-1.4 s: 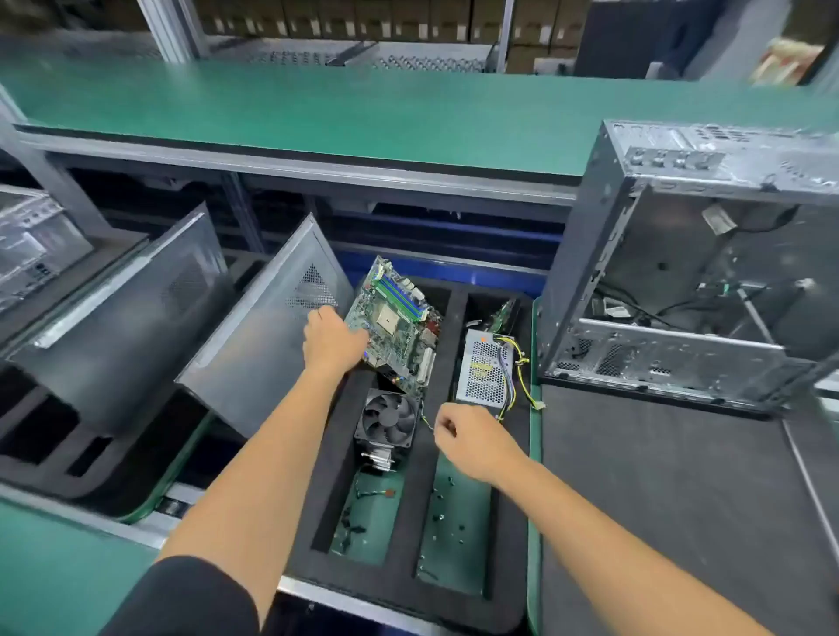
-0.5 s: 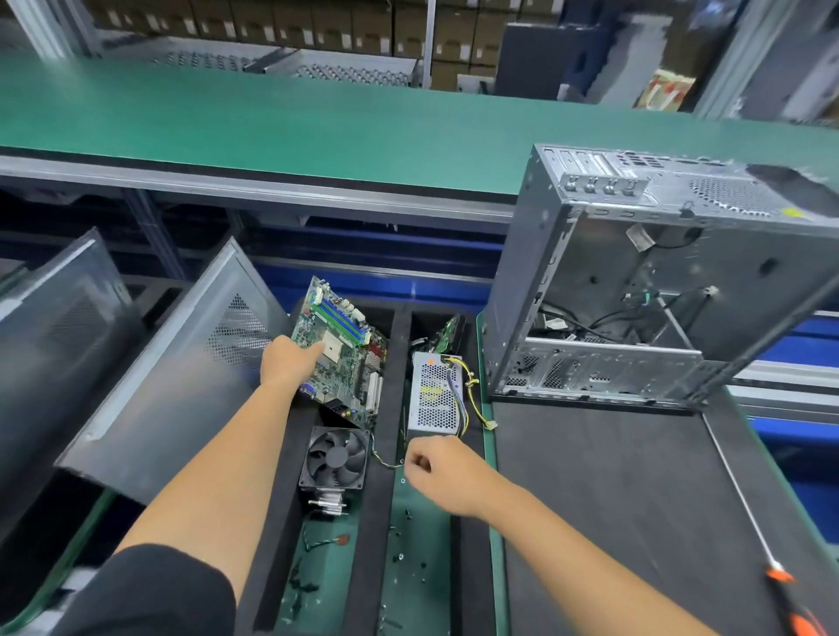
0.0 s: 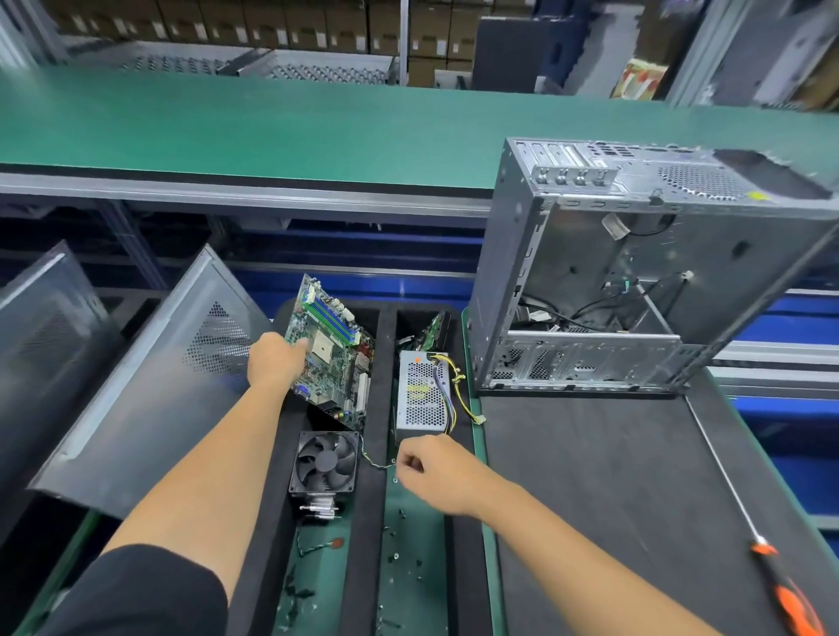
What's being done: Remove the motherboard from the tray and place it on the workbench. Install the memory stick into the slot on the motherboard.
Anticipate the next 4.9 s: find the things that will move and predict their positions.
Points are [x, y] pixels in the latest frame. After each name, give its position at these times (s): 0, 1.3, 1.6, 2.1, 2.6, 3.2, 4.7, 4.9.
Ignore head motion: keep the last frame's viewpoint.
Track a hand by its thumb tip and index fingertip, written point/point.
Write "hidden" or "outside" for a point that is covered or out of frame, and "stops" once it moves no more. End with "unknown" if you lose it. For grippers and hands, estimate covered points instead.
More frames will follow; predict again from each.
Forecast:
green motherboard: [326, 351] [333, 350] [331, 347] [301, 312] [341, 408] [523, 519] [615, 503] [608, 502]
left hand: [303, 339]/[287, 360] [323, 341]/[300, 350] [309, 349]/[298, 353] [271, 309]/[246, 313] [285, 379]/[263, 387] [477, 481]/[454, 453] [544, 489]/[538, 512] [506, 469]/[503, 478]
right hand: [402, 463]/[401, 479] [415, 444]/[413, 460] [425, 446]/[420, 461] [410, 442]/[406, 459] [438, 353]/[445, 324] [577, 426]/[551, 412] [601, 466]/[595, 439] [582, 455]/[577, 433]

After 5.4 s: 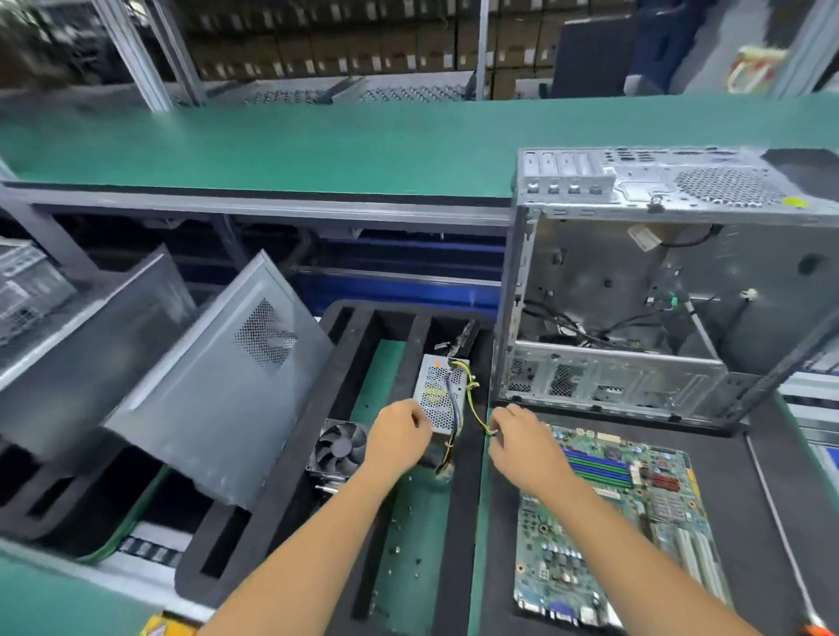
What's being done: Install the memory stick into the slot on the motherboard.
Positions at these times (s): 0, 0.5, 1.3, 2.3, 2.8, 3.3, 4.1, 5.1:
gray power supply with cables: [440, 396] [440, 399] [436, 415] [414, 482] [403, 505] [406, 493] stops
left hand: [420, 418]/[424, 424] [459, 403]/[425, 376] [453, 400]/[438, 361] [416, 439]/[407, 420] unknown
right hand: [496, 430]/[493, 423] [468, 431]/[468, 428] [449, 431]/[463, 425] [448, 477]/[452, 461] [431, 486]/[449, 478] [461, 440]/[452, 454] [455, 407]/[454, 412] [457, 411]/[454, 416]

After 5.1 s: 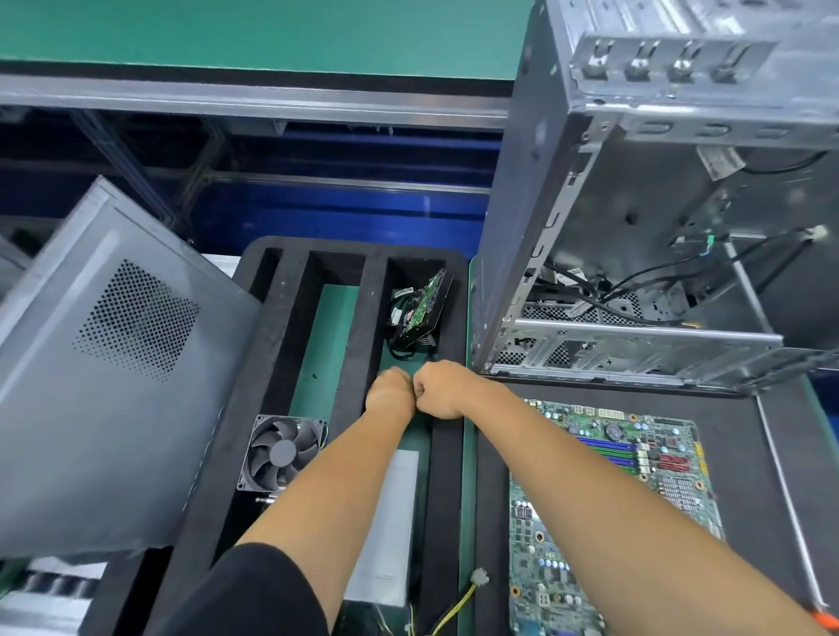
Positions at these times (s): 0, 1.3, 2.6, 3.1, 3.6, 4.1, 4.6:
green memory stick: hidden [407, 384] [642, 464] [635, 461] [643, 461] [585, 428] [583, 434]
left hand: [395, 391]/[390, 372] [379, 355]/[385, 350] [562, 425]/[575, 427] [527, 428]/[526, 440] [531, 421]/[534, 430] [525, 409]/[549, 408] [546, 412]/[542, 416]
right hand: [430, 395]/[427, 402] [422, 403]/[431, 378] [671, 449]/[663, 448] [660, 437]/[629, 457] [629, 431]/[609, 436] [588, 413]/[582, 412] [616, 419]/[595, 423]

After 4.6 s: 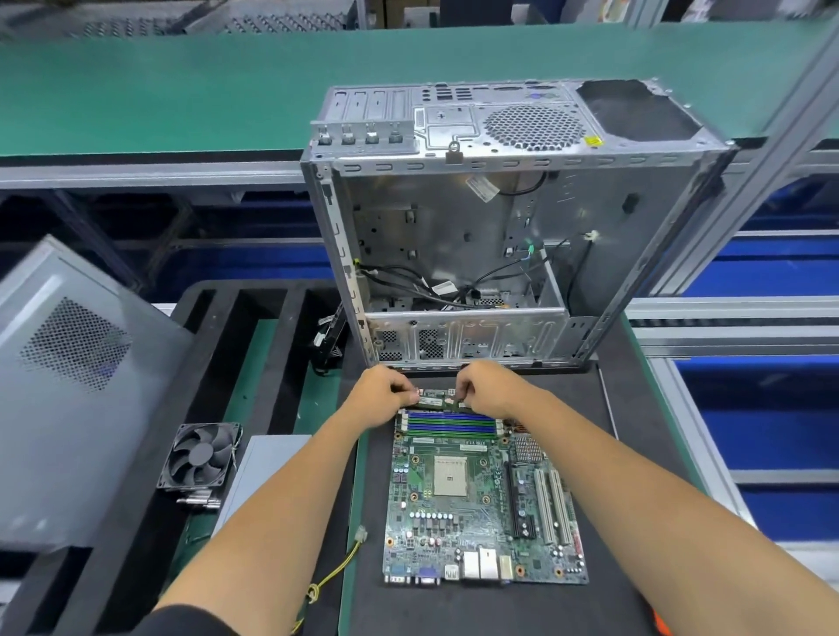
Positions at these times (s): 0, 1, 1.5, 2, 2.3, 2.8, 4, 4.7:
green memory stick: [435, 401] [441, 409] [443, 408] [445, 409] [443, 410] [444, 409] [455, 408] [459, 409]
right hand: [474, 393]/[460, 399] [487, 405]/[474, 408] [488, 408]/[474, 402] [482, 402]/[476, 403] [475, 403]/[471, 405] [479, 400]/[472, 400] [509, 406]/[493, 408] [511, 408]/[502, 411]

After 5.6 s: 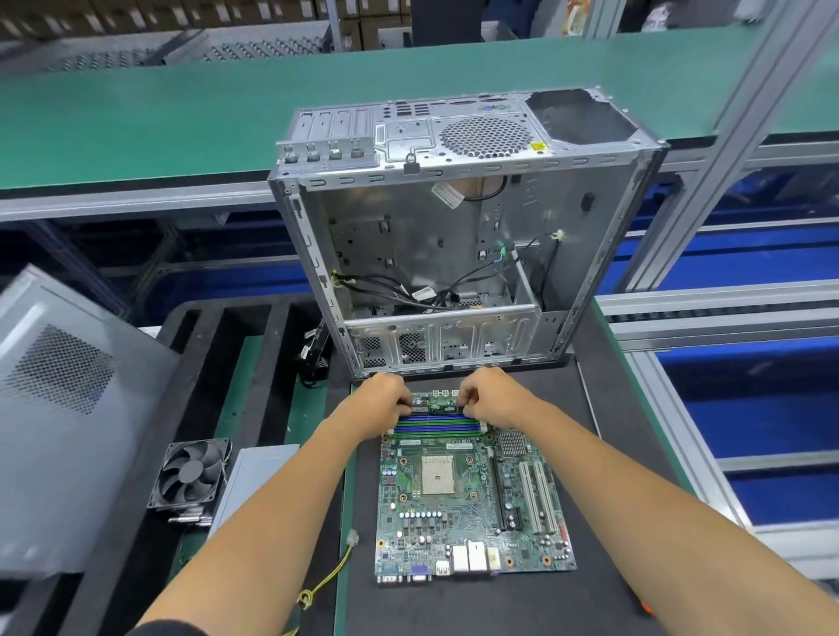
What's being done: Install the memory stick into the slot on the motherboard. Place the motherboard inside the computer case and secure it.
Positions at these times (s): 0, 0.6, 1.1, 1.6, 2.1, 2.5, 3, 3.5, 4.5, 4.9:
gray power supply with cables: [254, 488] [254, 488] [254, 488] [254, 488] [254, 488] [254, 488] [254, 488] [254, 488] [253, 518] [260, 514]
left hand: [409, 403]/[405, 407] [405, 414]/[408, 405] [409, 416]/[406, 413] [414, 417]/[404, 415] [408, 410]/[408, 414] [407, 413]/[408, 414] [414, 402]/[400, 408] [396, 400]/[377, 413] [289, 458]/[272, 443] [302, 461]/[278, 441]
right hand: [470, 405]/[462, 404] [470, 405]/[466, 407] [469, 406]/[463, 407] [456, 406]/[454, 404] [463, 402]/[459, 404] [464, 402]/[457, 405] [473, 393]/[482, 396] [486, 410]/[495, 407] [307, 448]/[307, 455] [312, 451]/[304, 463]

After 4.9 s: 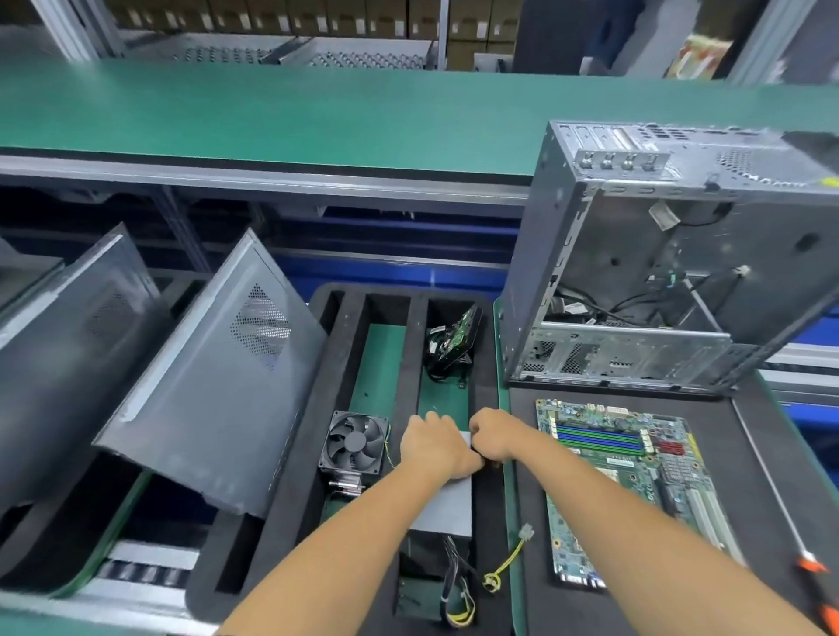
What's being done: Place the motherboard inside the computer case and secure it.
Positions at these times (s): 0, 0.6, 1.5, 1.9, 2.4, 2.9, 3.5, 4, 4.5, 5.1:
gray power supply with cables: [440, 490] [441, 491] [445, 389] [431, 425] [435, 467] [434, 498] [441, 493] stops
hard drive with black cable: [454, 342] [454, 342] [454, 342] [454, 342] [454, 342] [454, 342] [454, 342] [467, 322] [436, 331] [432, 381]
left hand: [474, 447]/[441, 425] [468, 460]/[437, 424] [463, 362]/[429, 337] [462, 396]/[428, 360] [470, 436]/[438, 409] [480, 444]/[433, 426] [453, 352]/[440, 351] [489, 331]/[461, 324] [431, 303]/[424, 315] [438, 350]/[425, 345]
right hand: [487, 440]/[481, 449] [487, 442]/[482, 458] [487, 388]/[481, 395] [477, 389]/[472, 396] [477, 409]/[469, 417] [472, 422]/[465, 431] [462, 407]/[472, 415] [458, 389]/[460, 396] [455, 390]/[462, 398] [462, 390]/[463, 400]

